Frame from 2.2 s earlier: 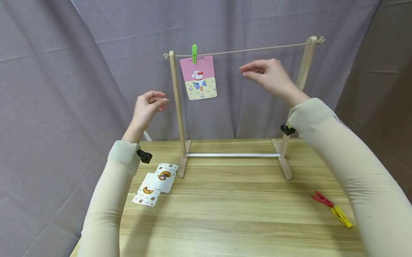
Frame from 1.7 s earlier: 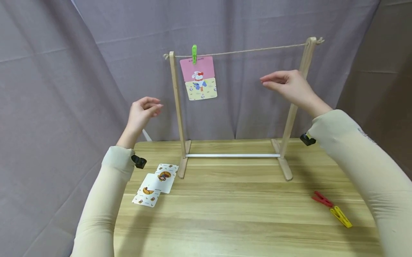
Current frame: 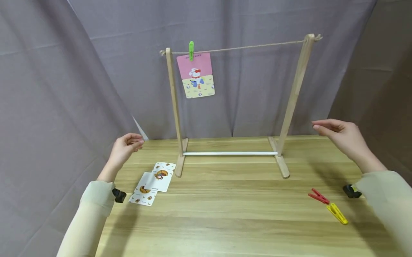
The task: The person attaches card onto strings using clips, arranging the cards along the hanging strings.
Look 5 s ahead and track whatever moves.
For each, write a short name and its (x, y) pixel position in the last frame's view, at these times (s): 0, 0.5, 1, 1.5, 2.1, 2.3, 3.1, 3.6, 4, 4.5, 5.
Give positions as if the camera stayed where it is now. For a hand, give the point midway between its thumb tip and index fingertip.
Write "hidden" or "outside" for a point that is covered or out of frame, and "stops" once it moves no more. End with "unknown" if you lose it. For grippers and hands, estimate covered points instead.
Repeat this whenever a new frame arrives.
left hand: (151, 139) (152, 148) (155, 156) (155, 159) (158, 169) (159, 170) (160, 172) (162, 173) (164, 172) stops
right hand: (320, 126) (325, 139) (324, 150) (320, 152) (317, 153) (317, 153) (316, 154) (317, 155) stops

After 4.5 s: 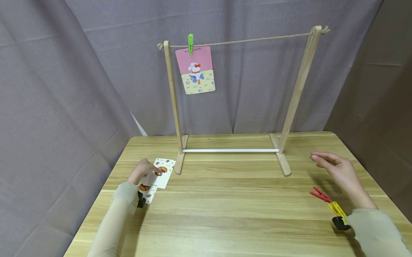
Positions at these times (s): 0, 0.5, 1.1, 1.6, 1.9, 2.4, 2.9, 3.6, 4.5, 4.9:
left hand: (163, 169) (165, 168) (166, 170) (166, 171) (165, 170) (166, 170) (167, 171) (166, 165) (164, 163) (164, 161)
right hand: (319, 156) (319, 156) (321, 156) (320, 156) (320, 157) (319, 158) (321, 158) (322, 160) (316, 170) (317, 174)

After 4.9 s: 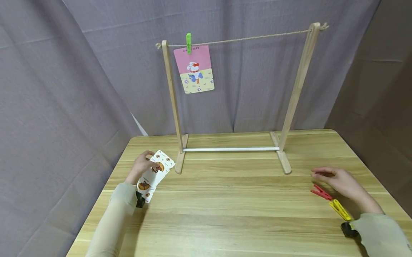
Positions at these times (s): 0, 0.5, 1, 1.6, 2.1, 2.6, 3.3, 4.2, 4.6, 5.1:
white monkey card: (156, 168) (155, 169) (153, 165) (153, 157) (153, 155) (154, 151) (155, 149) (159, 148) (160, 150) (163, 156)
red clothespin: (321, 192) (321, 192) (321, 192) (321, 192) (321, 192) (320, 191) (319, 190) (317, 185) stops
left hand: (164, 160) (164, 159) (161, 157) (158, 151) (158, 149) (159, 146) (160, 144) (162, 147) (163, 147) (167, 153)
right hand: (317, 172) (315, 175) (316, 180) (315, 182) (314, 185) (314, 187) (313, 188) (313, 181) stops

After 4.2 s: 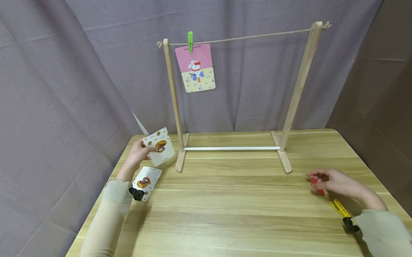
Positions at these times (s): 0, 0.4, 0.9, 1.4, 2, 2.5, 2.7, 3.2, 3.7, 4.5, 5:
white monkey card: (160, 147) (161, 148) (164, 155) (161, 159) (161, 160) (161, 161) (162, 161) (162, 156) (167, 148) (177, 136) (184, 132)
red clothespin: (317, 185) (317, 184) (317, 184) (317, 184) (314, 184) (315, 184) (315, 184) (313, 181) (312, 179) stops
left hand: (163, 146) (164, 146) (168, 152) (166, 156) (172, 152) (174, 152) (173, 151) (175, 147) (177, 139) (183, 129) (190, 125)

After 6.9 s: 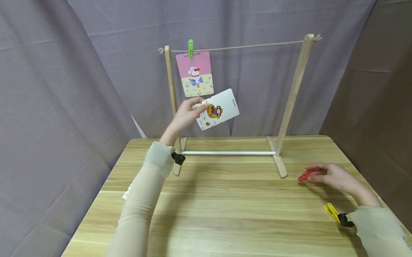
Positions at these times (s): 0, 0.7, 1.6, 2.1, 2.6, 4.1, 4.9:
white monkey card: (216, 110) (224, 93) (235, 80) (233, 76) (230, 74) (228, 74) (226, 73)
red clothespin: (306, 175) (304, 172) (305, 171) (306, 171) (308, 162) (342, 87) (360, 45)
left hand: (216, 106) (220, 94) (230, 85) (228, 82) (226, 81) (225, 80) (222, 80)
right hand: (312, 172) (309, 170) (312, 169) (312, 169) (313, 159) (349, 85) (369, 44)

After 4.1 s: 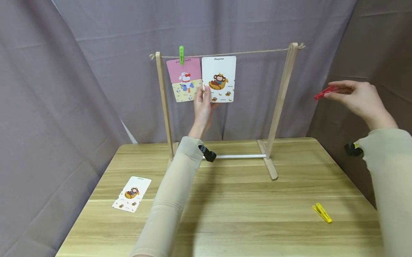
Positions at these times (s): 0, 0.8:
red clothespin: (325, 92) (339, 53)
right hand: (331, 90) (348, 52)

